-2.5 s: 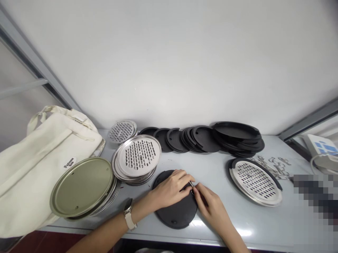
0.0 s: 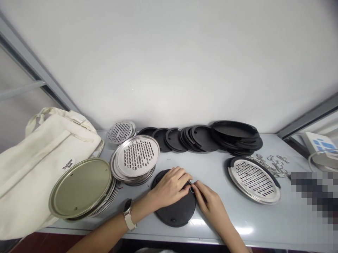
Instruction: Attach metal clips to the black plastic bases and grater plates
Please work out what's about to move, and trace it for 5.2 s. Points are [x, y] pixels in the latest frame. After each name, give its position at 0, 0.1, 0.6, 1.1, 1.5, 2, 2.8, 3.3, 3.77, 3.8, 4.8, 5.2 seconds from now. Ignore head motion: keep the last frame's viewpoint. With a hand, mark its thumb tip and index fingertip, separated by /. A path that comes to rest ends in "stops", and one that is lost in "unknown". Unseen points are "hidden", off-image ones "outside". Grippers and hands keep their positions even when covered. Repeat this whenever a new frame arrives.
right hand: [194, 188]/[194, 194] [194, 188]/[194, 194] [193, 189]/[194, 196] [194, 192]/[193, 196] [197, 190]/[199, 197] [201, 189]/[199, 193] [194, 190]/[193, 194] [194, 190]/[194, 197] [193, 191]/[197, 200] [193, 191]/[197, 201] [196, 192]/[199, 200] [195, 189]/[195, 195]

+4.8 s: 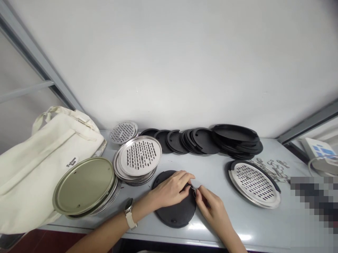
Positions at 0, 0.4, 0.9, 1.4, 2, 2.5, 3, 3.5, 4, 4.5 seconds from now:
small metal clip: [194, 188] [192, 187] [190, 186] [191, 186] [191, 185] [192, 185] [190, 183] [188, 180] stops
left hand: [188, 187]/[197, 181] [188, 188]/[195, 181] [187, 187]/[194, 180] [187, 184]/[193, 181] [184, 180]/[191, 181] [187, 181]/[194, 183] [185, 180]/[190, 183] [186, 188]/[182, 184] [186, 187]/[187, 182] [187, 186]/[186, 181]
right hand: [197, 193]/[200, 202] [196, 191]/[196, 196] [193, 191]/[193, 197] [193, 190]/[193, 195] [195, 190]/[195, 189] [194, 191]/[192, 189] [194, 190]/[194, 196] [192, 186]/[191, 192] [192, 187]/[190, 191] [192, 185]/[193, 191]

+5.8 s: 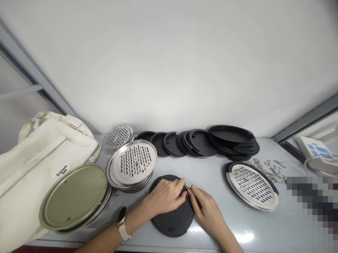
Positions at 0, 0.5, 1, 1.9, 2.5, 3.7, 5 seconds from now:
right hand: [190, 192]/[188, 197] [190, 193]/[188, 197] [190, 194]/[189, 198] [191, 194]/[190, 200] [193, 191]/[195, 200] [191, 193]/[192, 200] [190, 192]/[191, 198]

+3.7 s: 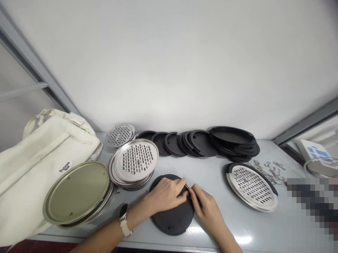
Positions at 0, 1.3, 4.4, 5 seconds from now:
black round plastic base: [172, 204] [171, 204] [175, 218] [177, 197]
small metal clip: [187, 188] [189, 185] [194, 184] [191, 177]
left hand: [185, 192]/[182, 190] [185, 191]/[183, 187] outside [186, 181]/[185, 179]
right hand: [191, 192]/[192, 199] [191, 191]/[192, 197] [198, 188]/[197, 187] [195, 177]/[194, 180]

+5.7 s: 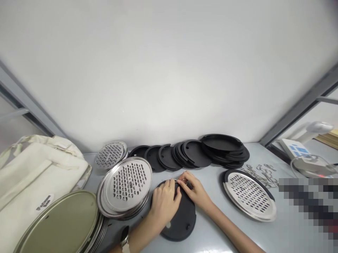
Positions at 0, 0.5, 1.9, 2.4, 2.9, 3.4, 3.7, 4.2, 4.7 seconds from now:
left hand: [175, 188]/[174, 188] [175, 188]/[174, 180] [175, 189]/[173, 177] stops
right hand: [179, 180]/[180, 184] [182, 182]/[180, 186] [181, 181]/[183, 187] [181, 183]/[184, 189] [181, 182]/[183, 190] [181, 184]/[184, 191] [183, 184]/[184, 192] [183, 184]/[184, 191] [182, 184]/[183, 189]

